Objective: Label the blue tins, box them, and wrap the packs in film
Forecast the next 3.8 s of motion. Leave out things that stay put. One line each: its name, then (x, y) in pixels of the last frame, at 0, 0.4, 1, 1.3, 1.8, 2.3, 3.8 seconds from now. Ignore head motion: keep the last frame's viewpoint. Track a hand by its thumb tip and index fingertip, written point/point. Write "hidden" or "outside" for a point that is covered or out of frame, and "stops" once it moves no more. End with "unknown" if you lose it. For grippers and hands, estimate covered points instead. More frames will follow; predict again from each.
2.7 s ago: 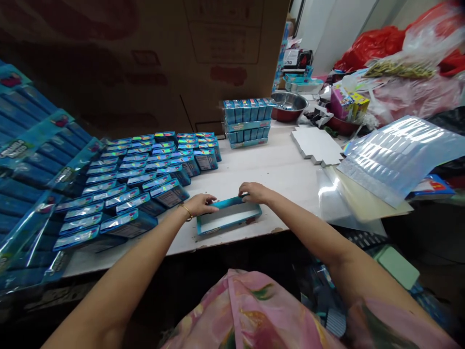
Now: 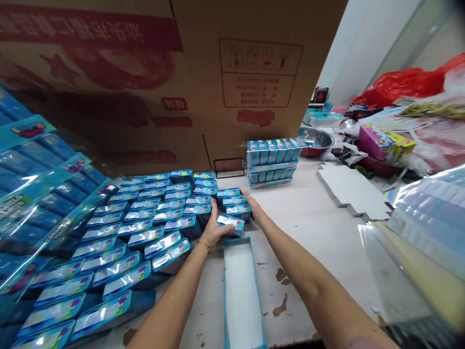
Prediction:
bunch of four blue tins: (232, 208) (235, 213) (235, 210) (239, 212) (247, 281) (243, 278) (243, 278)
pair of blue tins: (169, 252) (169, 252) (169, 252) (169, 252) (169, 252) (169, 252) (167, 268)
right hand: (245, 189)/(233, 188) (244, 230)/(251, 197) (248, 196)/(240, 188) (263, 197)/(246, 189) (280, 265)/(260, 241) (251, 268)/(252, 232) (170, 288)/(161, 249)

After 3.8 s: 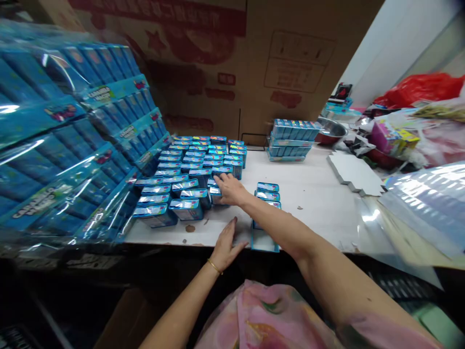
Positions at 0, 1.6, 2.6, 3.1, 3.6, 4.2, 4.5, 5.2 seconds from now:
blue cardboard display tray: (265, 236) (263, 226) (267, 225) (273, 226) (281, 227) stops
bunch of four blue tins: (267, 197) (267, 197) (276, 205) (282, 204) (289, 203) stops
pair of blue tins: (217, 190) (269, 230) (273, 240) (282, 241) (294, 243) stops
clear plastic film bag: hidden hidden (372, 223) (372, 224) (301, 198) (293, 195) (285, 193) (297, 115)
left hand: (247, 242)/(240, 219) (253, 246)/(252, 243) (271, 214)/(264, 211) unknown
right hand: (220, 200)/(215, 176) (271, 248)/(267, 217) (375, 244)/(380, 237) (378, 237)/(379, 237) (308, 200)/(304, 203) (311, 205)/(305, 208) (309, 211)/(303, 207) (317, 157)/(322, 143)

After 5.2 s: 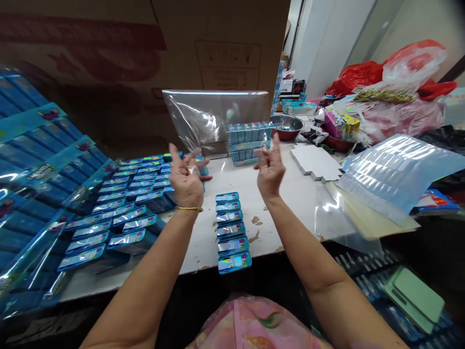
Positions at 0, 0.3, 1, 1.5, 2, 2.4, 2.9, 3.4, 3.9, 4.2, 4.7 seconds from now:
clear plastic film bag: (220, 123) (231, 166) (229, 185) (229, 193) (228, 191) (225, 188) (226, 196) (225, 197) (224, 196) (226, 197) (230, 235)
left hand: (197, 159)/(178, 146) (208, 184)/(208, 184) (216, 201)/(215, 204) unknown
right hand: (256, 159)/(259, 145) (241, 178)/(243, 178) (243, 194)/(241, 196) (244, 207)/(247, 202) (244, 210)/(242, 210) (241, 201)/(237, 204) (242, 217)/(239, 218) (244, 218)/(245, 223) (245, 218)/(246, 221) (245, 220)/(245, 226) (258, 270)/(261, 277)

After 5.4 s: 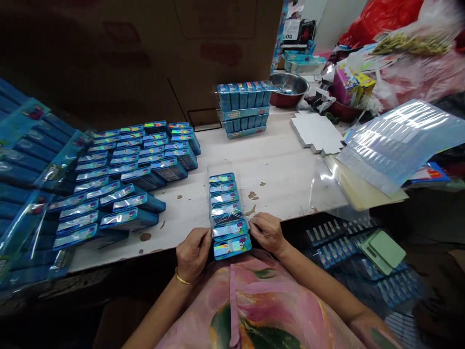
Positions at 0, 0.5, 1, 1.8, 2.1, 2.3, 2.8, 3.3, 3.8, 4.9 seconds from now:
blue cardboard display tray: (227, 217) (226, 197) (224, 196) (222, 184) (222, 184) (222, 187) (227, 203) (229, 202) (224, 204) (240, 85)
bunch of four blue tins: (225, 198) (224, 179) (223, 178) (222, 166) (221, 164) (223, 170) (237, 187) (237, 184) (234, 186) (251, 61)
pair of blue tins: (231, 239) (228, 212) (226, 210) (223, 196) (222, 195) (215, 199) (203, 202) (204, 203) (197, 204) (216, 60)
clear plastic film bag: (227, 207) (226, 191) (224, 192) (222, 185) (222, 184) (220, 183) (224, 195) (225, 194) (221, 195) (238, 62)
left hand: (210, 233)/(213, 231) (212, 205)/(212, 204) (209, 218)/(206, 211) (209, 218)/(208, 223) (207, 216)/(206, 223) (198, 213)/(199, 220) (193, 211)/(188, 202) (198, 222)/(191, 208) (177, 210)/(184, 213) (210, 29)/(201, 35)
right hand: (250, 220)/(249, 227) (244, 198)/(245, 203) (230, 244)/(228, 243) (221, 229)/(220, 231) (225, 152)/(229, 143) (229, 156)/(233, 154) (258, 182)/(257, 184) (254, 188)/(253, 191) (258, 172)/(258, 178) unknown

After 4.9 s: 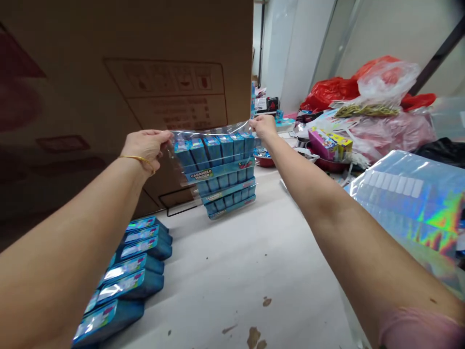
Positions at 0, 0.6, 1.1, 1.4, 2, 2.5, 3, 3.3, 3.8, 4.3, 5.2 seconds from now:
pair of blue tins: (188, 154) (195, 154) (199, 158) stops
clear plastic film bag: (214, 151) (219, 152) (224, 157) stops
white and blue foldable tray blank: hidden hidden (324, 192) (348, 214) outside outside outside outside outside outside outside
left hand: (176, 133)/(168, 137) (181, 133)/(177, 138) (185, 251)/(187, 245) outside outside outside outside outside outside outside outside

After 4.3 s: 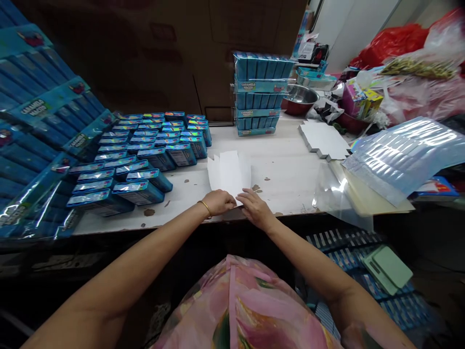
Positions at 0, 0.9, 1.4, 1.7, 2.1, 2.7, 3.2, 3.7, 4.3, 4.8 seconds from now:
white and blue foldable tray blank: (230, 178) (227, 176) (225, 178) (227, 180) (237, 204) (231, 219) (227, 229) stops
left hand: (235, 204)/(233, 208) (232, 208)/(234, 211) (230, 207)/(235, 210) (231, 211)/(237, 212) (235, 215)/(231, 215) (214, 194)/(215, 188) (219, 193)/(220, 198) (219, 195)/(217, 188) (218, 181)/(219, 196) (220, 196)/(218, 196)
right hand: (243, 207)/(234, 201) (246, 206)/(235, 196) (251, 200)/(242, 190) (262, 189)/(254, 186) (237, 173)/(234, 172) (241, 184)/(240, 180) (236, 192)/(231, 191) (234, 193)/(229, 193) (233, 187)/(235, 190) (221, 199)/(218, 195)

